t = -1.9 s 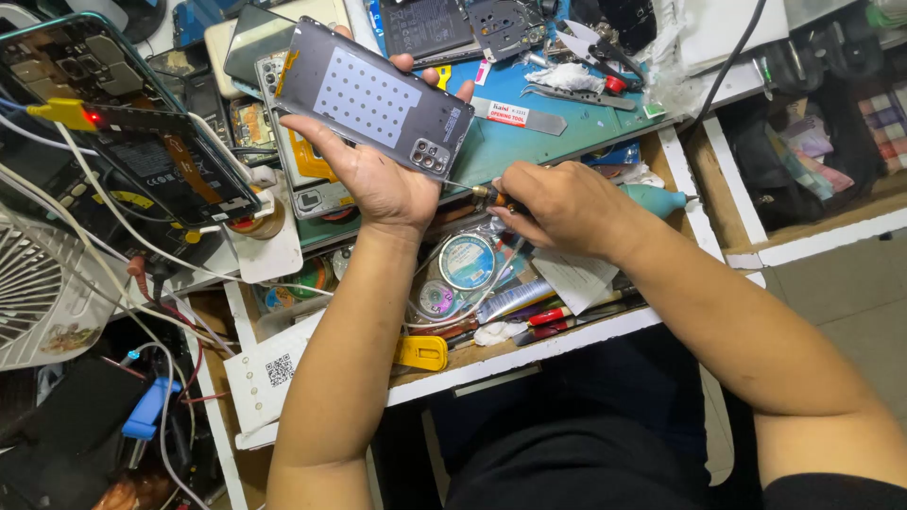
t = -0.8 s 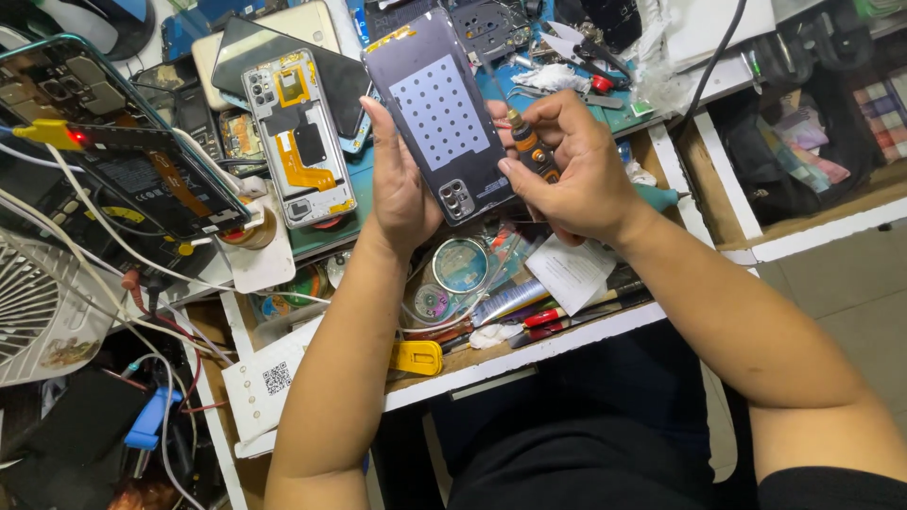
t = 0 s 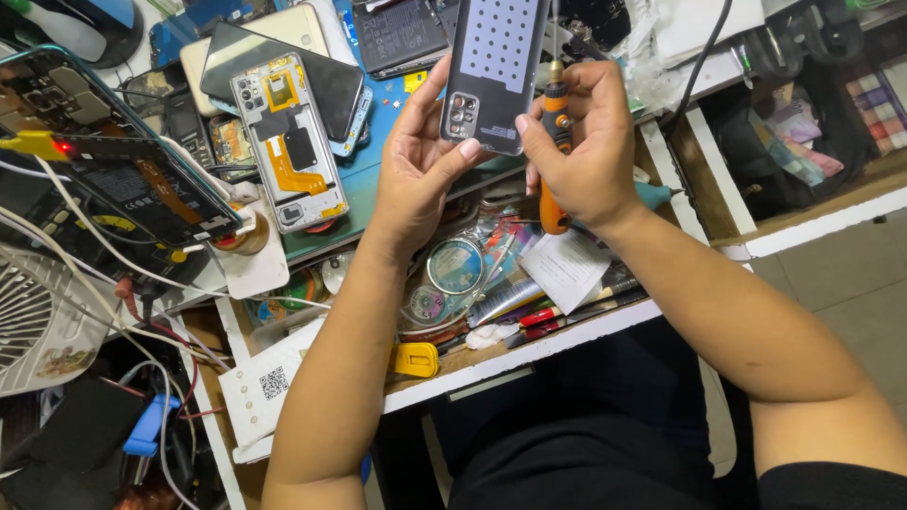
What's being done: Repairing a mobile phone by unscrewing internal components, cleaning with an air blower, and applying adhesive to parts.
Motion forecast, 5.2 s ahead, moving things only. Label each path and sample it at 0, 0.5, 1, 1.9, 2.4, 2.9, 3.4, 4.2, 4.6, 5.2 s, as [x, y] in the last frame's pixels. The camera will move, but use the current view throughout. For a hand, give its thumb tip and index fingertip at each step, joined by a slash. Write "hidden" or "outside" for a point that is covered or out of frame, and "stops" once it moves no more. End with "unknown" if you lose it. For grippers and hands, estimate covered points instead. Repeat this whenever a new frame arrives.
dark phone back cover with dotted pad: [500, 45] [467, 73] [399, 56] [405, 60] [401, 59] [412, 58] [415, 60] [402, 57] [406, 57] [399, 58]
orange and black rotary tool: [556, 139] [523, 155] [518, 162] [505, 176] [500, 177] [494, 179] [487, 183] [488, 180] [481, 189] [492, 180]
left hand: [477, 145]/[450, 63] [407, 103]/[448, 70] [363, 103]/[357, 43] [366, 97]/[359, 44] [361, 98]/[354, 43] [370, 97]/[365, 43] [377, 98]/[367, 43] [366, 98]/[356, 43] stops
right hand: [520, 120]/[556, 91] [490, 154]/[514, 120] [485, 176]/[502, 139] [495, 177]/[506, 165] [493, 181]/[502, 168] [491, 187]/[497, 168] [480, 185]/[491, 173] [483, 183]/[491, 172] [473, 190]/[487, 178] [485, 183]/[498, 173]

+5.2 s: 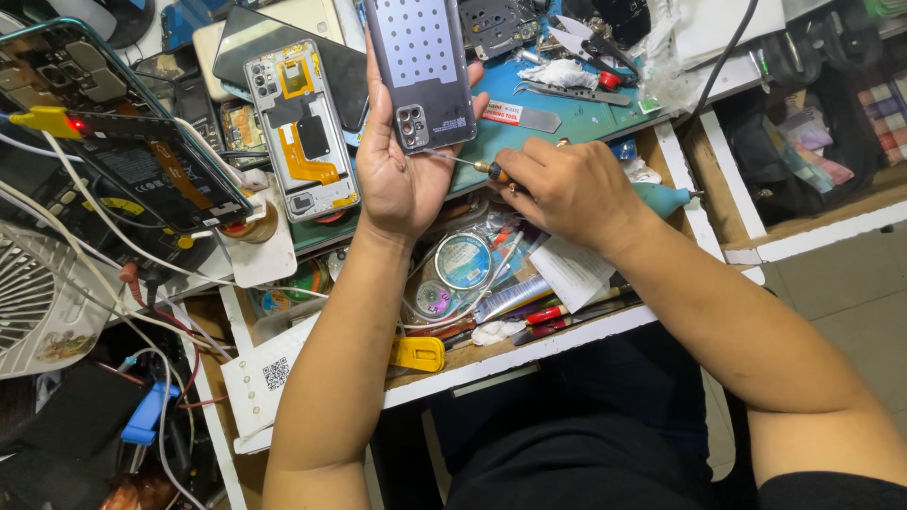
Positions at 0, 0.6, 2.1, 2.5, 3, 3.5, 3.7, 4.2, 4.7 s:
dark phone back cover with dotted pad: [418, 48] [420, 48] [426, 48] [414, 47] [422, 47] [430, 49] [433, 50] [436, 52] [442, 52]
left hand: [380, 90]/[371, 32] [384, 90]/[377, 33] [392, 89]/[386, 32] [375, 90]/[371, 34] [383, 92]/[384, 37] [392, 91]/[392, 34] [394, 92]/[394, 35] [391, 89]/[401, 36] [401, 88]/[426, 51]

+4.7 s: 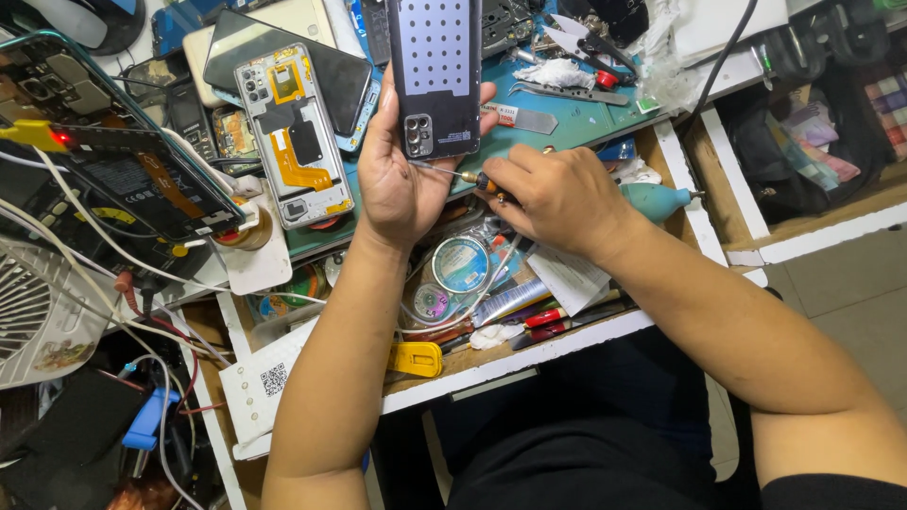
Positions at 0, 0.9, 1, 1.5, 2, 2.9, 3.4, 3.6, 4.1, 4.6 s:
dark phone back cover with dotted pad: [434, 54] [420, 54] [414, 52] [402, 49] [507, 84] [480, 38] [492, 123] [519, 109] [485, 89] [472, 96]
orange and black rotary tool: [492, 186] [517, 166] [522, 163] [512, 172] [632, 93] [579, 135] [578, 135] [585, 124] [547, 144] [522, 155]
left hand: [392, 91]/[418, 54] [382, 94]/[406, 51] [378, 93]/[402, 53] [364, 89]/[386, 44] [477, 137]/[474, 85] [461, 126]/[418, 44] [494, 150]/[486, 84] [512, 175]/[465, 51] [411, 87]/[431, 84] [401, 90]/[406, 48]
right hand: [486, 188]/[498, 176] [495, 164]/[509, 152] [507, 158]/[519, 149] [511, 180]/[518, 162] [597, 69]/[612, 71] [531, 126]/[556, 123] [529, 124]/[555, 118] [537, 106]/[571, 104] [506, 168]/[539, 100] [528, 159]/[516, 139]

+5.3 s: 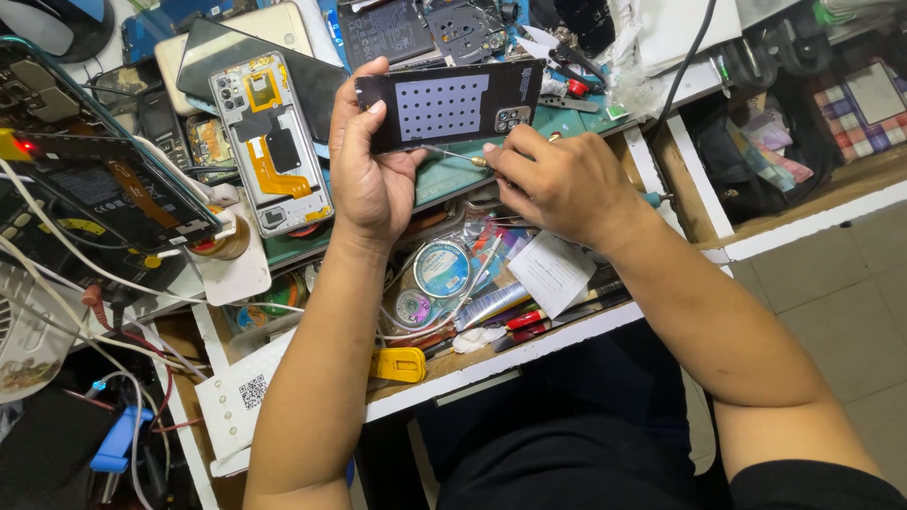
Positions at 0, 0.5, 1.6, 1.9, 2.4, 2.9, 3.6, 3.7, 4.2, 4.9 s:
dark phone back cover with dotted pad: [451, 105] [449, 103] [457, 100] [456, 102] [460, 97] [475, 108] [454, 101] [449, 99] [459, 110] [450, 106]
orange and black rotary tool: [499, 170] [499, 170] [491, 172] [493, 171] [489, 180] [481, 179] [499, 168] [499, 167] [493, 174] [501, 168]
left hand: [381, 108]/[380, 65] [382, 106]/[378, 64] [391, 100]/[384, 61] [390, 102]/[385, 62] [391, 101]/[388, 56] [406, 107]/[409, 65] [381, 107]/[378, 64] [377, 108]/[371, 62] [388, 105]/[387, 63] [376, 104]/[373, 66]
right hand: [497, 170]/[491, 152] [491, 172]/[487, 154] [487, 174]/[480, 154] [490, 171]/[482, 151] [488, 178]/[477, 161] [477, 179]/[469, 158] [496, 169]/[488, 148] [497, 168]/[491, 149] [492, 173]/[484, 154] [502, 169]/[492, 149]

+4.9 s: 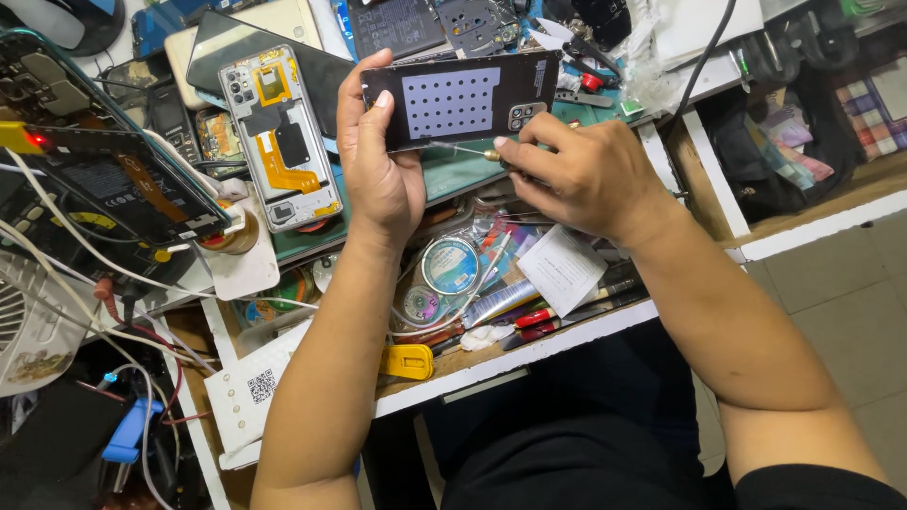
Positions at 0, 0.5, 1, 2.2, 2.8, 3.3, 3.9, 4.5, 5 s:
dark phone back cover with dotted pad: [461, 101] [459, 107] [463, 108] [468, 111] [472, 115] [467, 109] [465, 110] [459, 95] [478, 108]
orange and black rotary tool: [512, 164] [510, 168] [506, 170] [497, 181] [490, 191] [514, 167] [502, 174] [502, 180] [623, 122]
left hand: [385, 98]/[383, 59] [384, 103]/[385, 64] [388, 103]/[388, 65] [398, 106]/[404, 75] [402, 107]/[412, 76] [394, 106]/[401, 71] [393, 101]/[396, 68] [388, 99]/[383, 57] [437, 120]/[376, 52]
right hand: [513, 165]/[503, 145] [510, 169]/[502, 150] [506, 169]/[498, 151] [498, 177]/[491, 165] [492, 190]/[481, 170] [514, 164]/[505, 146] [503, 170]/[494, 156] [505, 178]/[490, 159] [614, 123]/[627, 90]

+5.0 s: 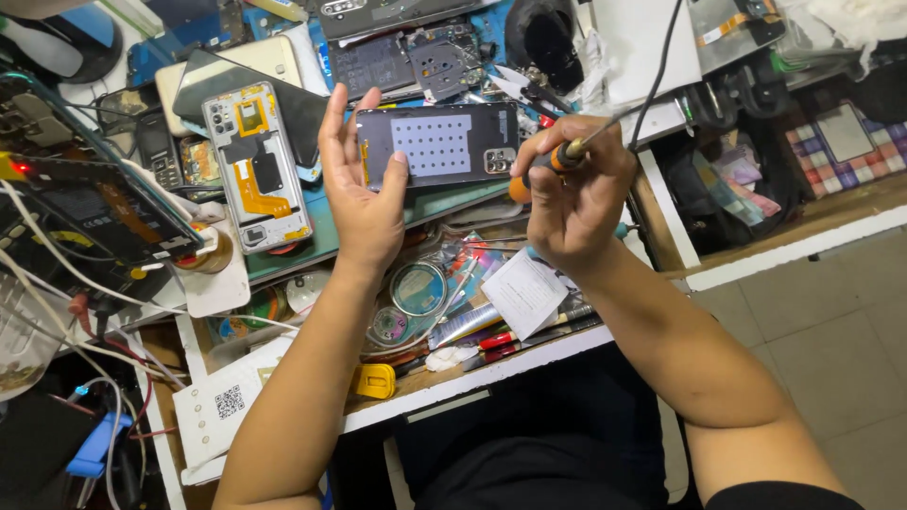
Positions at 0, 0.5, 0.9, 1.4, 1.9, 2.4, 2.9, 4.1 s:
dark phone back cover with dotted pad: [437, 144] [414, 118] [398, 108] [401, 107] [403, 106] [381, 99] [369, 130] [440, 181]
orange and black rotary tool: [550, 166] [521, 137] [501, 137] [510, 111] [528, 116] [586, 260] [567, 301] [555, 304]
teal rubber air blower: [541, 255] [541, 255] [541, 255] [541, 255] [541, 255] [541, 255] [553, 256] [433, 108]
left hand: [399, 154]/[341, 93] [382, 145]/[334, 100] [366, 135]/[355, 106] [365, 133]/[356, 103] [363, 133]/[352, 107] [366, 142]/[338, 137] [388, 150]/[360, 127] [447, 195]/[436, 151]
right hand: [541, 167]/[554, 138] [488, 153]/[510, 111] [486, 183]/[542, 69] [499, 181]/[550, 49] [521, 146]/[567, 49] [579, 254]/[619, 211] [566, 279]/[568, 218] [533, 48]/[470, 73]

